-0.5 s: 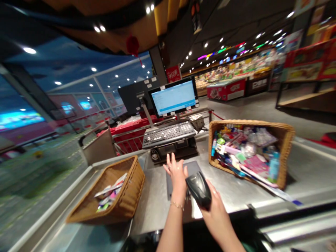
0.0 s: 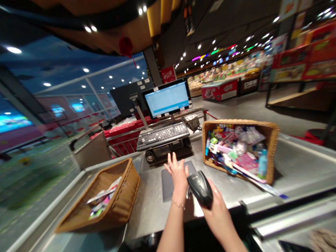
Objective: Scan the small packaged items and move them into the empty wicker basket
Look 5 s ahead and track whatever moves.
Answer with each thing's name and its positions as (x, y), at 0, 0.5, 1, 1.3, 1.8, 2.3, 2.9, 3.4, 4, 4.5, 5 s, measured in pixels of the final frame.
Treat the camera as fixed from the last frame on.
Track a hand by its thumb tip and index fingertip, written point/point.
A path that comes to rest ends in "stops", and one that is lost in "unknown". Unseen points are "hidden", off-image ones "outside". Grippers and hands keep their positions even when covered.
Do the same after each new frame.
black handheld barcode scanner: (200, 188) (209, 187) (217, 186) (222, 186) (230, 186) (237, 186) (240, 186) (239, 187) (227, 191) (219, 193) (212, 194)
pen with pink and cream character topper: hidden hidden hidden hidden hidden hidden hidden hidden (211, 161) (202, 164) (195, 166)
left hand: (185, 167)/(186, 161) (193, 165)/(193, 160) (199, 164)/(200, 159) (204, 164)/(204, 159) (212, 164)/(212, 160) (221, 166)/(222, 162) (224, 163)/(223, 164) (221, 162)/(221, 163) (204, 164)/(206, 166) (194, 169)/(197, 170) (187, 171)/(191, 172)
right hand: (201, 197)/(202, 179) (209, 196)/(210, 178) (215, 194)/(217, 178) (221, 193)/(224, 178) (228, 192)/(232, 179) (234, 191)/(239, 179) (236, 190)/(242, 179) (237, 191)/(241, 178) (227, 198)/(230, 182) (220, 202)/(221, 184) (214, 203)/(213, 185)

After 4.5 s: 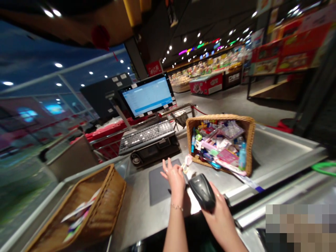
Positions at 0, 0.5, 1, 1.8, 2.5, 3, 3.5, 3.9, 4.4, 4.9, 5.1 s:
black handheld barcode scanner: (202, 192) (195, 194) (190, 196) (178, 199) (169, 201) (163, 203) (156, 204) (151, 207) (141, 212) (135, 215) (132, 217)
pen with pink and cream character topper: (187, 163) (180, 166) (176, 167) (164, 170) (154, 173) (147, 175) (140, 177) (133, 180) (125, 183) (117, 187) (115, 188)
left hand: (179, 169)/(183, 170) (172, 172)/(176, 173) (167, 173)/(171, 174) (156, 177)/(161, 177) (147, 182)/(152, 182) (140, 184)/(145, 184) (131, 187)/(137, 186) (125, 190)/(131, 189) (116, 194)/(123, 193) (107, 200)/(114, 199) (105, 202)/(112, 201)
right hand: (203, 200)/(205, 182) (198, 203)/(197, 184) (196, 208)/(189, 188) (186, 212)/(176, 190) (178, 213)/(170, 190) (172, 214)/(163, 192) (166, 216)/(156, 194) (160, 218)/(151, 195) (152, 221)/(139, 200) (145, 227)/(134, 204) (142, 228)/(131, 206)

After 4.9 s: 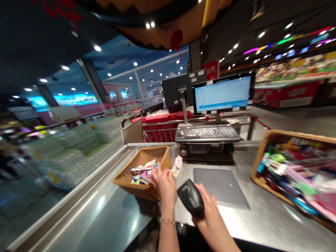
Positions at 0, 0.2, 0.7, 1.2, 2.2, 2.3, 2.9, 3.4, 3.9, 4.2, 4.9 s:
black handheld barcode scanner: (191, 198) (188, 198) (180, 198) (173, 201) (178, 202) (180, 202) (190, 201) (197, 200) (205, 199) (211, 200) (226, 203)
pen with pink and cream character topper: (177, 165) (175, 166) (168, 167) (161, 169) hidden hidden (147, 176) stops
left hand: (169, 172)/(172, 174) (166, 173)/(169, 175) (159, 174)/(162, 175) (152, 176)/(155, 176) (157, 175)/(156, 171) (159, 174)/(159, 171) (170, 173)/(169, 171) (177, 172)/(176, 170) (184, 171)/(184, 169) (191, 172)/(191, 170) (204, 173)/(205, 170)
right hand: (201, 214)/(191, 188) (197, 214)/(187, 188) (187, 213)/(179, 188) (179, 214)/(173, 190) (184, 217)/(177, 192) (186, 216)/(179, 192) (197, 215)/(189, 190) (204, 214)/(197, 189) (212, 213)/(206, 188) (217, 213)/(211, 189) (232, 216)/(226, 192)

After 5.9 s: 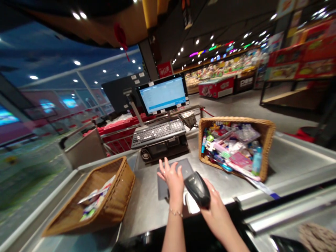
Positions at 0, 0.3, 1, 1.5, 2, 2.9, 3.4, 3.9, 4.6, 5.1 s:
black handheld barcode scanner: (197, 189) (200, 189) (209, 186) (221, 186) (228, 186) (235, 187) (235, 188) (236, 188) (236, 187) (227, 190)
slim pink and white stationery packet: hidden hidden (247, 171) (247, 171) (247, 171) (246, 171) (242, 168) (217, 178) (216, 180) (211, 169)
left hand: (178, 167)/(178, 164) (181, 166)/(182, 163) (190, 164)/(191, 161) (202, 164)/(204, 162) (208, 164)/(210, 160) (230, 166)/(231, 163) (229, 166)/(227, 166) (207, 172)/(207, 169) (209, 180)/(211, 176) (204, 173)/(203, 170)
right hand: (201, 200)/(198, 179) (205, 200)/(201, 180) (211, 197)/(208, 178) (220, 193)/(220, 178) (227, 192)/(228, 178) (234, 192)/(236, 178) (234, 192)/(236, 178) (235, 193)/(237, 180) (234, 192)/(233, 180) (227, 196)/(227, 181)

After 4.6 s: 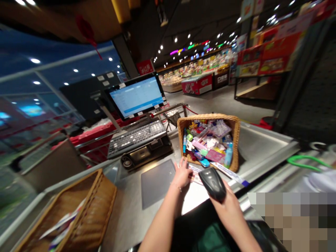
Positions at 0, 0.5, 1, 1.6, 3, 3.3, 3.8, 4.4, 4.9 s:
black handheld barcode scanner: (212, 183) (205, 187) (196, 190) (187, 194) hidden (176, 199) (172, 202) (167, 205) (159, 210)
slim pink and white stationery packet: (196, 178) (191, 168) (184, 164) (177, 166) (162, 168) (160, 169) (155, 170) (150, 172) (145, 174)
left hand: (192, 178)/(193, 174) (186, 173)/(185, 170) (180, 170)/(178, 167) (173, 171)/(171, 168) (160, 174)/(158, 170) (158, 174)/(156, 171) (153, 176)/(152, 173) (150, 178)/(148, 174) (145, 179)/(143, 176)
right hand: (210, 189)/(210, 176) (204, 194)/(204, 178) (199, 200)/(197, 181) (189, 204)/(188, 185) unknown

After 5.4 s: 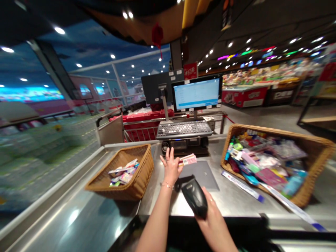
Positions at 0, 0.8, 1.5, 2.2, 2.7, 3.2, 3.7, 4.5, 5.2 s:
black handheld barcode scanner: (195, 197) (187, 197) (183, 197) (182, 197) (178, 198) (174, 198) (171, 199) (165, 200) (163, 199)
slim pink and white stationery packet: (187, 160) (181, 159) (177, 158) (174, 157) (171, 156) (167, 156) (164, 156) (157, 156) (151, 155)
left hand: (181, 166)/(180, 163) (175, 165)/(174, 162) (171, 164)/(170, 161) (168, 164)/(167, 161) (165, 163)/(164, 160) (161, 163)/(159, 160) (158, 163)/(156, 160) (152, 164)/(151, 160) (146, 163)/(145, 159)
right hand: (200, 208)/(195, 188) (194, 207)/(187, 189) (189, 207)/(183, 188) (187, 210)/(182, 188) (184, 210)/(179, 188) (180, 210)/(175, 188) (177, 210)/(171, 188) (171, 211)/(165, 191) (169, 211)/(164, 190)

